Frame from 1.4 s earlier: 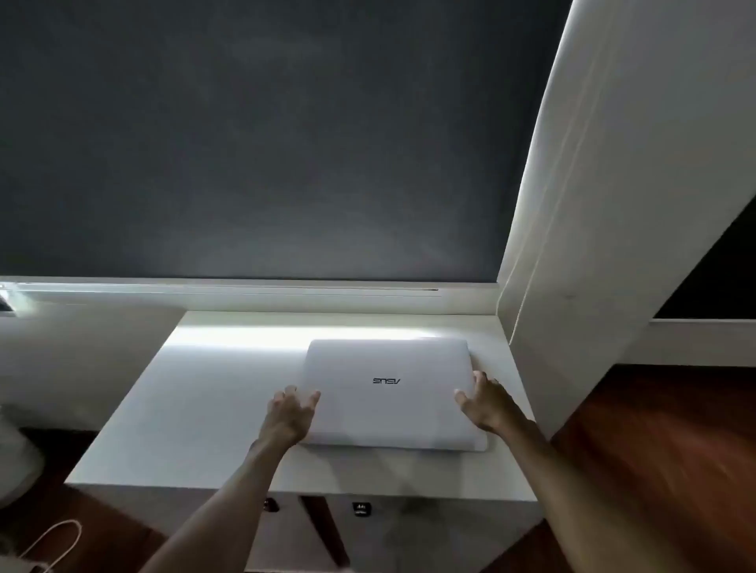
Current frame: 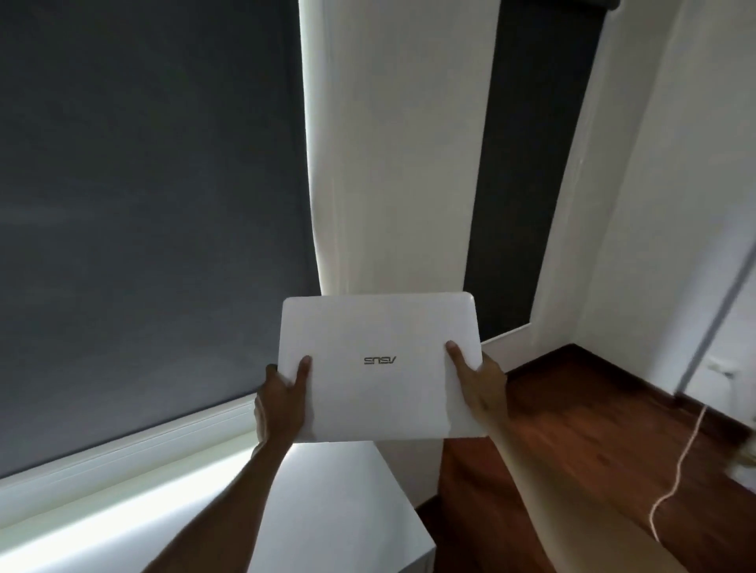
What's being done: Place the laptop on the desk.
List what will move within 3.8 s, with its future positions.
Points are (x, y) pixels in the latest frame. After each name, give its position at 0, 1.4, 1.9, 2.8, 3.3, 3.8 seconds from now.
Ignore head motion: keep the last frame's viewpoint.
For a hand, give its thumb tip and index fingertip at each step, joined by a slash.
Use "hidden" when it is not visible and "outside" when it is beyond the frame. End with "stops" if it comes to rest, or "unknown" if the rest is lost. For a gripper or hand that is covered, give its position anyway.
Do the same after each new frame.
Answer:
white ASUS laptop: (382, 367) outside outside outside outside outside
left hand: (307, 357)/(289, 377) outside outside outside outside outside
right hand: (450, 344)/(456, 359) outside outside outside outside outside

